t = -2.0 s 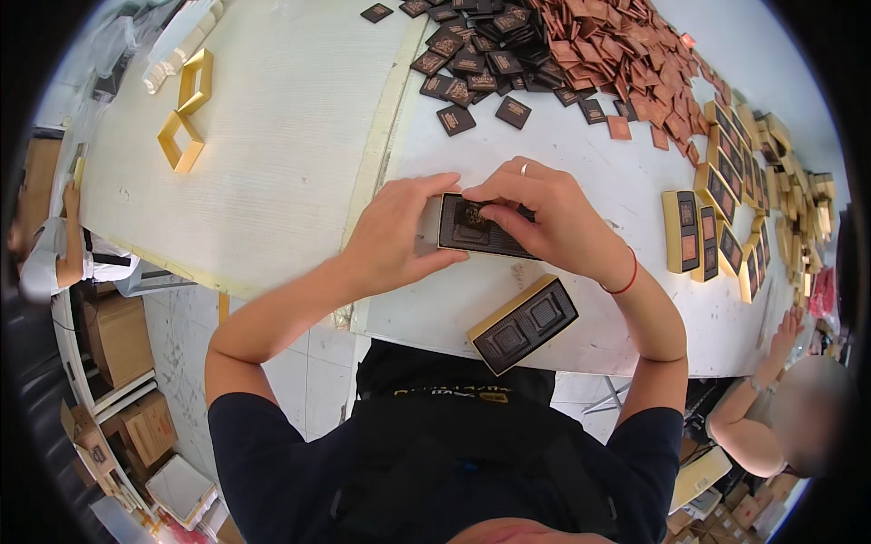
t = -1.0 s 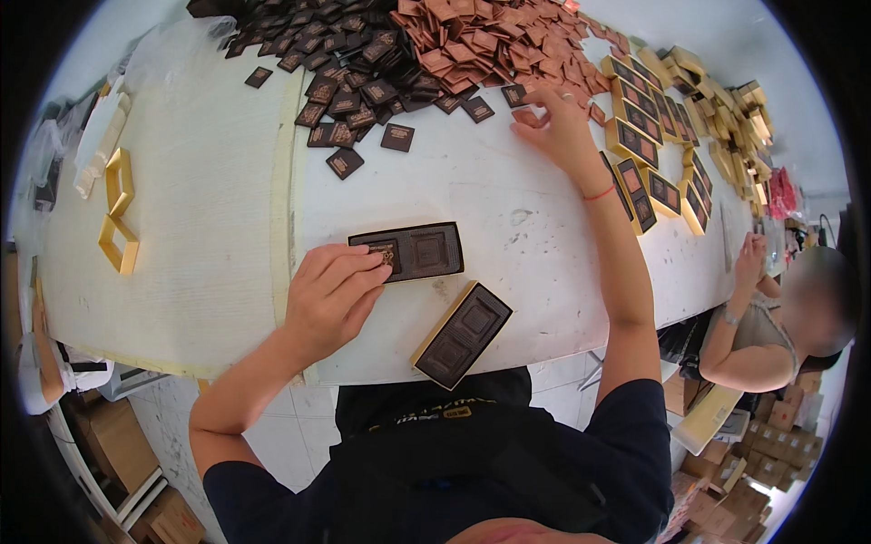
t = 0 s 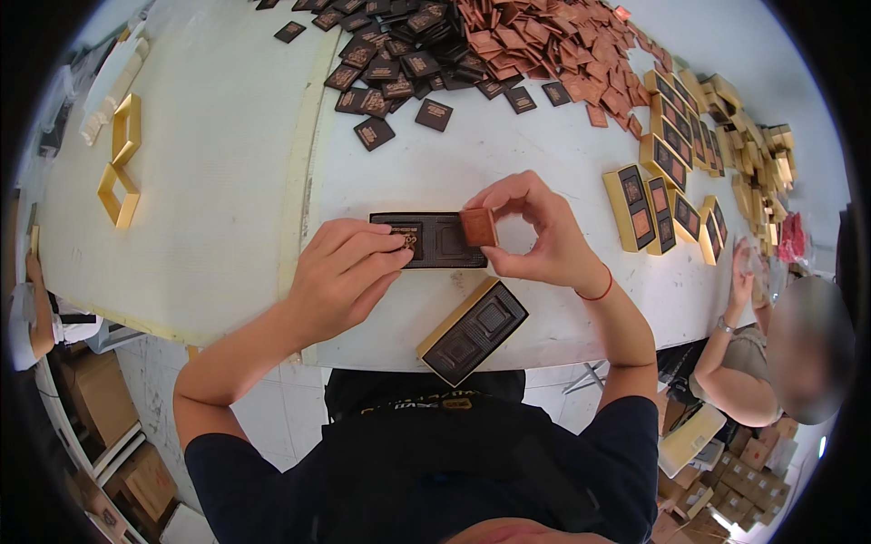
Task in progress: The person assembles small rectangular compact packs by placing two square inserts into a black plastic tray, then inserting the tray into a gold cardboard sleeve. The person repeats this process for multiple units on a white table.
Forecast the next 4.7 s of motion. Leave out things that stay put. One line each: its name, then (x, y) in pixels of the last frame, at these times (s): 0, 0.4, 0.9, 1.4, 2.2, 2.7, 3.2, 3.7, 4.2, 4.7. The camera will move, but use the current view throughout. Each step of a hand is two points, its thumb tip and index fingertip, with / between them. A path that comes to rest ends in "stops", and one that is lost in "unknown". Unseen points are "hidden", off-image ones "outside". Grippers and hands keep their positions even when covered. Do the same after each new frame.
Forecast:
gold box with black tray: (430, 239) (429, 240) (438, 244) (594, 202) (609, 211) stops
gold box with black tray: (474, 330) (474, 330) (454, 349) (573, 256) (590, 268) stops
dark brown square insert: (404, 239) (408, 241) hidden hidden (608, 196) stops
copper square insert: (478, 227) (453, 242) hidden hidden (619, 231) stops
stack of black plastic trays: hidden hidden hidden outside hidden (410, 273) (420, 320) stops
black plastic tray: hidden hidden hidden hidden hidden hidden (422, 289) (485, 236) (444, 225) (407, 243)
gold cardboard sleeve: (125, 129) (125, 129) (125, 129) (125, 129) (125, 129) (125, 129) (120, 117) (394, 222) (382, 241) (397, 253)
gold cardboard sleeve: (118, 196) (118, 196) (118, 196) (118, 196) (118, 196) (118, 196) (135, 191) (184, 183) (284, 176) (284, 176)
left hand: (386, 273)/(404, 256) (389, 273)/(406, 256) (398, 304)/(411, 276) outside unknown
right hand: (491, 251)/(483, 204) (477, 275)/(452, 245) (457, 371)/(404, 289) (571, 242)/(584, 191) (554, 270)/(573, 236) (443, 303)/(432, 297) (470, 328)/(478, 326) (517, 195)/(502, 206) (456, 184)/(448, 177) (404, 196)/(398, 183)

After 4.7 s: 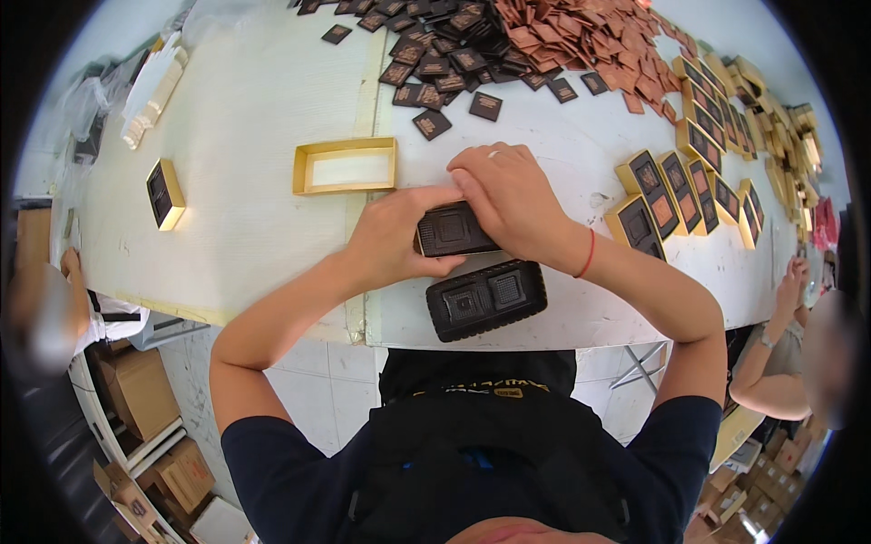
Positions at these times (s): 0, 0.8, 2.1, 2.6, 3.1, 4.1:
black plastic tray: hidden hidden (438, 147) (381, 186) (379, 188) (374, 185)
gold cardboard sleeve: (346, 166) (346, 166) (355, 178) (377, 192) stops
left hand: (455, 263)/(460, 197) (451, 257)/(459, 203) (352, 208)/(333, 152) (382, 220)/(354, 171) (379, 218)/(361, 169) (373, 217)/(369, 155)
right hand: (463, 182)/(456, 171) (522, 252)/(509, 237) (433, 101)/(426, 119) (366, 128)/(358, 129) (350, 124)/(366, 157) (397, 181)/(418, 181)

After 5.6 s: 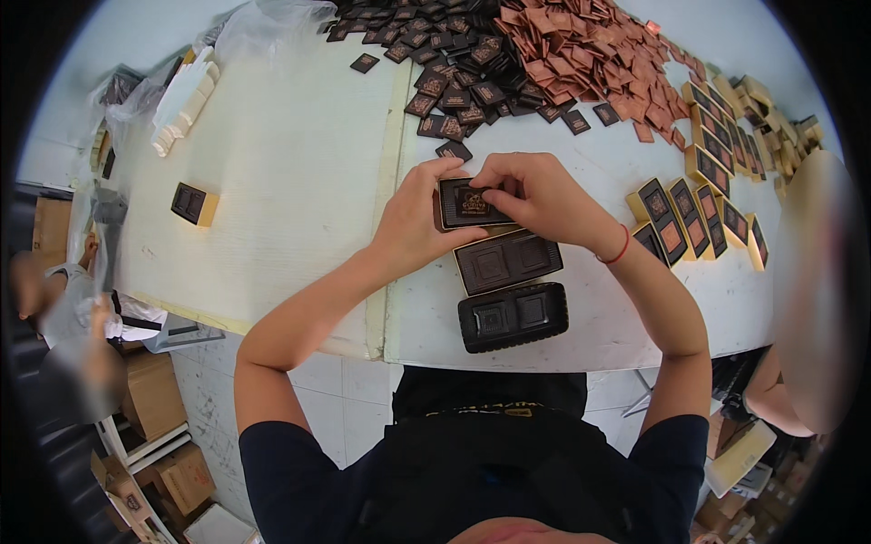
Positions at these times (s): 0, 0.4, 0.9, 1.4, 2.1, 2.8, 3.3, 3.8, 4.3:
copper square insert: (644, 132) (644, 132) (630, 109) (554, 175) (522, 196) (524, 207) stops
dark brown square insert: (606, 114) (606, 114) (606, 114) (606, 114) (606, 114) (606, 114) (580, 131) (534, 267) (510, 263)
left hand: (479, 235)/(455, 160) (451, 232)/(464, 212) (461, 231)/(478, 211) (459, 234)/(473, 211) (458, 234)/(475, 211) (465, 237)/(478, 217) (461, 236)/(476, 218) (474, 293)/(466, 257) (475, 302)/(486, 251)
right hand: (489, 196)/(483, 187) (518, 151)/(519, 141) (620, 119)/(621, 112) (574, 202)/(554, 172) (539, 198)/(516, 181) (593, 121)/(592, 105) (594, 135)/(594, 127) (561, 274)/(546, 267) (528, 269)/(519, 248)

